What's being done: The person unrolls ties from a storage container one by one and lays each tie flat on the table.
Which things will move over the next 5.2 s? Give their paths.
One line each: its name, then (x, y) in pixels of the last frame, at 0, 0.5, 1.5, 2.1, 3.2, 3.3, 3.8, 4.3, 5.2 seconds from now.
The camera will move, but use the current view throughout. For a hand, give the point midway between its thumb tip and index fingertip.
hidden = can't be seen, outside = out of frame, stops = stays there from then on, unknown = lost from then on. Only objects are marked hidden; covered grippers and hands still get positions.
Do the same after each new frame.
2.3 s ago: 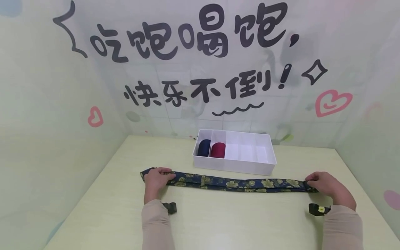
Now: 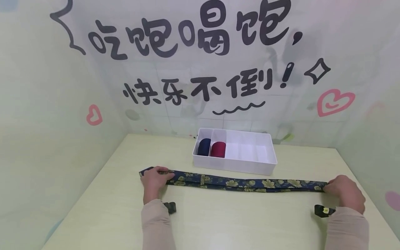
left hand: (165, 172) (163, 172) (166, 150) (191, 141) (200, 139) stops
right hand: (321, 187) (322, 188) (309, 167) (271, 146) (232, 145) (228, 145) (212, 150) (209, 154) (212, 152)

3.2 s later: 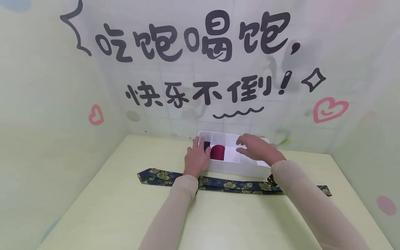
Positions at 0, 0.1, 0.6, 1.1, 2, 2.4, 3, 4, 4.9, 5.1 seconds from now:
red tie: (217, 153) (217, 153) (217, 153) (216, 153) (216, 152) (217, 149) (223, 139) (228, 176) (217, 204) (217, 205)
right hand: (231, 147) (227, 147) (211, 152) (209, 156) (211, 154) (212, 148) (218, 138) (224, 176) (213, 203) (212, 205)

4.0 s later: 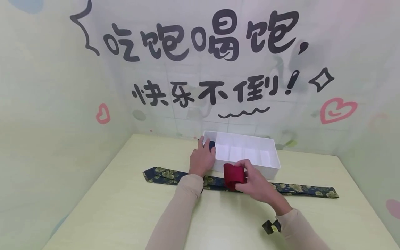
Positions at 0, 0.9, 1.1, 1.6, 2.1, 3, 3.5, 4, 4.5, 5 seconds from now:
red tie: (234, 176) (222, 204) (222, 205) (222, 206) (223, 206) (222, 207) (225, 208) (226, 207) (230, 207) (234, 211)
left hand: (206, 142) (206, 142) (206, 142) (202, 142) (199, 190) (205, 206) stops
right hand: (229, 176) (218, 203) (217, 205) (218, 206) (219, 206) (216, 203) (219, 205) (216, 206) (221, 200) (232, 207)

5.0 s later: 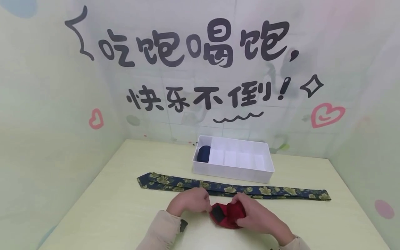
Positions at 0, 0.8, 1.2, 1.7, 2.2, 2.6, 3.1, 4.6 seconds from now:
red tie: (229, 215) (231, 216) (230, 216) (230, 217) (233, 216) (235, 218) (237, 219) (242, 219)
left hand: (201, 209) (218, 208) stops
right hand: (228, 211) (229, 213) (228, 214) (225, 214) (232, 212) (238, 214) (246, 219) (250, 215)

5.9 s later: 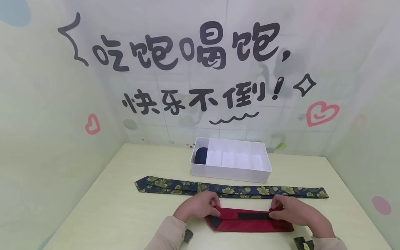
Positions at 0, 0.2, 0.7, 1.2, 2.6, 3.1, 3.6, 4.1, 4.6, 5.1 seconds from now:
red tie: (249, 220) (250, 220) (251, 220) (255, 220) (261, 220) (266, 220) (267, 221) (269, 221) (273, 221) (265, 218)
left hand: (213, 211) (213, 211) (214, 210) (213, 211) (213, 210) (214, 210) (214, 210) (213, 210) (213, 210) (202, 205)
right hand: (266, 212) (266, 211) (273, 210) (285, 211) (295, 212) (305, 213) (306, 214) (309, 217) unknown

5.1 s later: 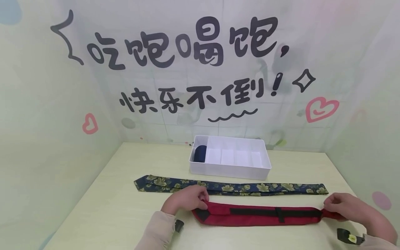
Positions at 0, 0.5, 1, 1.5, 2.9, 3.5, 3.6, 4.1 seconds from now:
red tie: (264, 215) (257, 213) (255, 209) stops
left hand: (202, 204) (188, 201) (184, 199) (183, 203) (187, 156) stops
right hand: (317, 205) (312, 203) (313, 207) (312, 207) (263, 175) (235, 160) (229, 157) (208, 147)

